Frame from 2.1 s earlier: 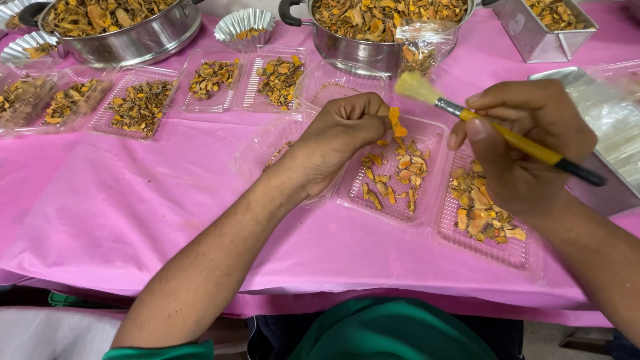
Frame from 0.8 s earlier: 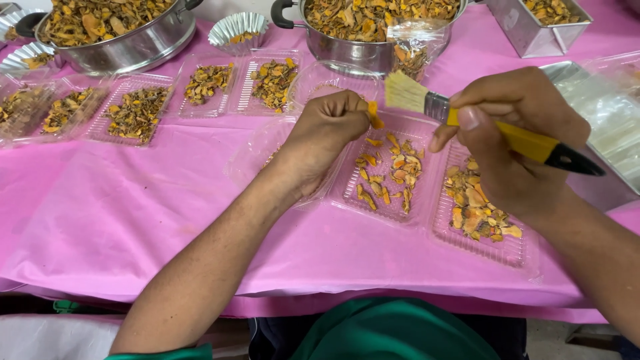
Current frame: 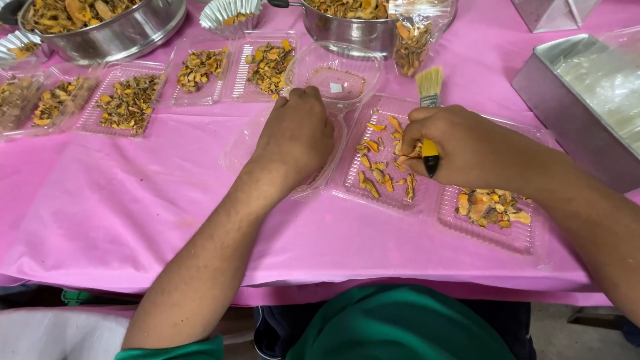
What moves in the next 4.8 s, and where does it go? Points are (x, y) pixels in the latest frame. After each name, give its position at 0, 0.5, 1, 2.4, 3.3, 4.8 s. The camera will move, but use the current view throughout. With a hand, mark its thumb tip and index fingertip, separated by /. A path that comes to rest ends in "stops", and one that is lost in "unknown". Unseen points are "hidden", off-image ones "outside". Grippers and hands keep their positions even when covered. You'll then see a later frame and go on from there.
yellow-handled paintbrush: (430, 124) (436, 113) (455, 95) (441, 116) (486, 128) (496, 94)
dried turmeric slice: hidden (397, 133) (403, 118) (395, 132) (372, 116) (384, 111)
left hand: (322, 119)/(316, 110) (391, 121)/(386, 130) (391, 120)/(399, 130) (385, 153)/(373, 155) (374, 118)/(359, 120) (375, 119)/(355, 125)
right hand: (407, 170)/(409, 162) (410, 147)/(405, 141) (404, 118)/(402, 109) (398, 147)/(398, 141) (474, 115)/(441, 118) (473, 92)/(446, 86)

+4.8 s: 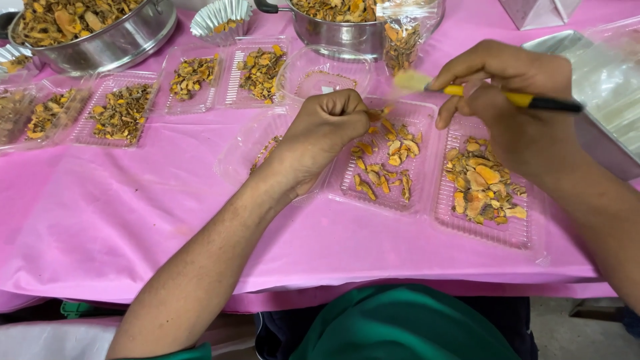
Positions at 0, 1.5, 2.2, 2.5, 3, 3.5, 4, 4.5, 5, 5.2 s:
yellow-handled paintbrush: (485, 94) (490, 119) (463, 135) (482, 116) (434, 120) (417, 129) (431, 126) (435, 128) (460, 139) (481, 129)
dried turmeric slice: (375, 115) hidden hidden (369, 103) hidden hidden hidden hidden hidden hidden
dried turmeric slice: hidden hidden hidden hidden hidden (389, 145) (386, 133) (382, 134) (374, 122) (371, 117)
left hand: (367, 123)/(347, 130) (375, 128)/(355, 128) (372, 122)/(358, 124) (367, 114)/(348, 120) (319, 125)/(313, 130) (355, 121)/(350, 123) (381, 136)/(383, 145) (372, 145)/(354, 147) (358, 121)/(342, 122) (363, 124)/(363, 120)
right hand: (463, 93)/(436, 88) (457, 100)/(443, 90) (420, 139)/(422, 137) (444, 89)/(434, 86) (408, 134)/(396, 143) (394, 147)/(389, 144) (389, 137)/(390, 131) (395, 133)/(394, 135) (437, 139)/(404, 121) (457, 132)/(433, 105)

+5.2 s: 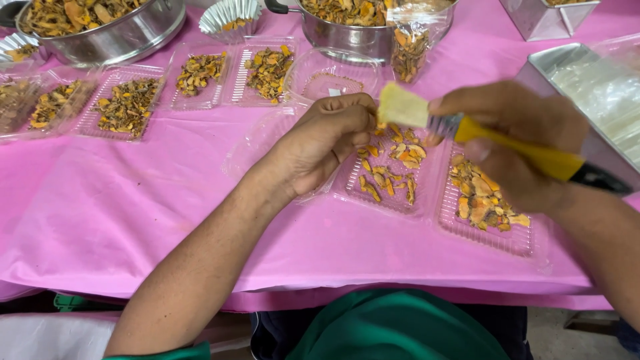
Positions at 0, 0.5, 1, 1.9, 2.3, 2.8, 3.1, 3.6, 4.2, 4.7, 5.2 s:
yellow-handled paintbrush: (492, 137) (469, 147) (464, 118) (457, 124) (464, 124) (509, 120) (496, 142) (444, 124) (396, 164) (432, 142) (448, 134)
dried turmeric slice: (380, 121) (374, 118) (381, 125) (401, 124) (403, 126) (388, 109) (383, 107) hidden hidden hidden hidden
dried turmeric slice: hidden hidden hidden hidden hidden hidden hidden hidden (378, 177) (404, 158) (405, 132)
left hand: (371, 127)/(372, 123) (369, 126)/(359, 128) (373, 129)/(371, 129) (399, 133)/(398, 140) (394, 136)/(386, 145) (383, 110)/(371, 128) (376, 114)/(367, 129) (309, 128)/(310, 129) (328, 90)/(326, 91) (390, 98)/(388, 117) (399, 132)/(412, 139)
right hand: (468, 139)/(444, 111) (464, 149)/(418, 131) (442, 113)/(415, 113) (406, 124)/(407, 132) (413, 121)/(408, 132) (476, 102)/(478, 81) (457, 124)/(455, 104) (423, 142)/(409, 140) (379, 190)/(378, 182) (401, 158)/(400, 155) (425, 129)/(421, 133)

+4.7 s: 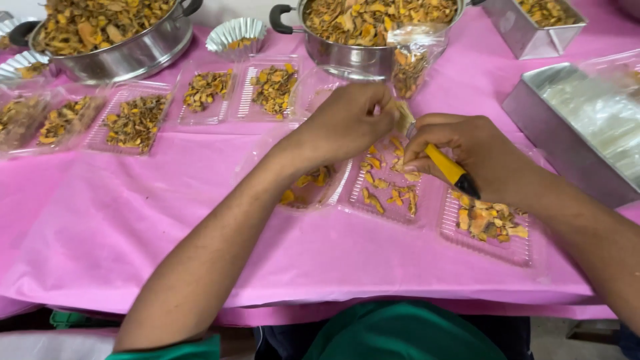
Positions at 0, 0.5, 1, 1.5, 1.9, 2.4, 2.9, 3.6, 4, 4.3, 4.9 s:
yellow-handled paintbrush: (434, 153) (450, 145) (451, 143) (444, 145) (439, 148) (446, 145) (488, 153) (464, 129) (459, 129) (470, 124) (481, 160)
dried turmeric slice: (408, 168) (408, 144) (411, 140) (407, 141) (404, 142) (400, 140) (385, 107) (391, 117) (417, 132) (418, 128) (396, 104)
left hand: (394, 112)/(392, 130) (402, 144)/(415, 150) (403, 136)/(405, 144) (402, 149)/(407, 147) (397, 147)/(408, 139) (391, 145)/(382, 144) (389, 113)/(365, 121) (384, 118)/(389, 122) (409, 134)/(412, 136) (413, 132)/(413, 143) (387, 122)/(381, 126)
right hand: (405, 168)/(404, 166) (428, 141)/(424, 144) (429, 135)/(426, 148) (433, 139)/(422, 150) (443, 142)/(418, 150) (415, 157)/(417, 148) (459, 137)/(451, 133) (444, 124)/(421, 110) (426, 130)/(418, 125) (423, 126)/(423, 124) (442, 143)/(433, 137)

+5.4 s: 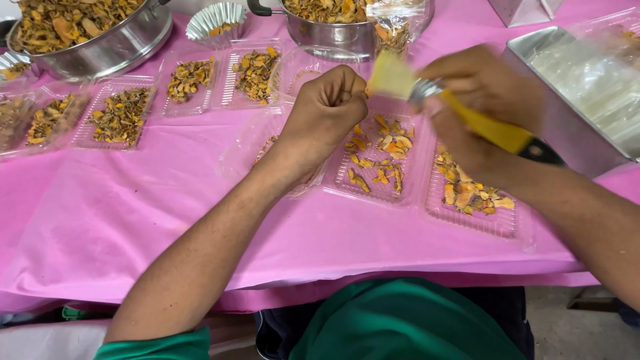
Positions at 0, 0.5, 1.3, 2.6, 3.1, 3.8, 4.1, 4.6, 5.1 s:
yellow-handled paintbrush: (461, 111) (409, 133) (382, 167) (431, 126) (430, 106) (431, 115) (432, 117) (459, 120) (424, 153)
dried turmeric slice: (361, 183) (361, 183) (359, 181) (383, 123) (389, 116) (391, 124) (383, 120) (362, 88) (352, 83)
left hand: (362, 107)/(354, 108) (296, 121)/(287, 113) (324, 98)/(321, 95) (377, 133)/(382, 142) (384, 128)/(376, 133) (386, 130)/(373, 143) (377, 130)/(362, 132) (360, 105)/(341, 106) (351, 97)/(340, 100)
right hand: (427, 93)/(426, 72) (397, 133)/(372, 138) (364, 184)/(343, 181) (401, 133)/(393, 124) (395, 115)/(392, 124) (396, 123)/(399, 132) (402, 112)/(389, 116) (444, 101)/(434, 85) (398, 139)/(393, 150)

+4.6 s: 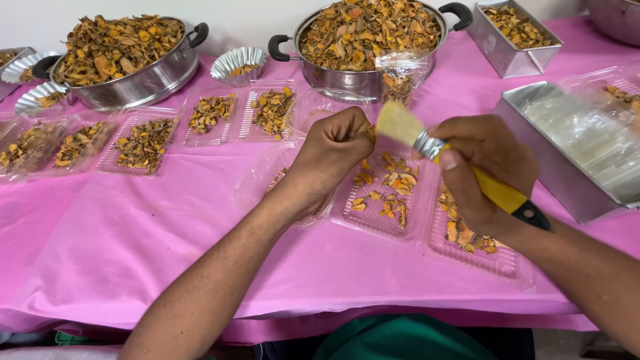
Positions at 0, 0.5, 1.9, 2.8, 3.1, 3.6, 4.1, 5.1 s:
yellow-handled paintbrush: (460, 166) (428, 193) (426, 159) (462, 174) (439, 168) (403, 152) (391, 166) (414, 142)
dried turmeric slice: (372, 132) (363, 127) (389, 155) (375, 139) hidden hidden hidden hidden
left hand: (369, 146)/(353, 147) (362, 138)/(352, 141) (385, 160)/(387, 166) (374, 153)/(371, 153) (360, 138)/(351, 141) (325, 170)/(315, 172) (326, 173)/(319, 170) (365, 145)/(365, 151)
right hand: (446, 149)/(437, 134) (405, 178)/(399, 188) (412, 169)/(399, 156) (432, 161)/(419, 158) (417, 164)/(399, 165) (383, 181)/(375, 171) (379, 192)/(374, 189) (381, 158)/(380, 151)

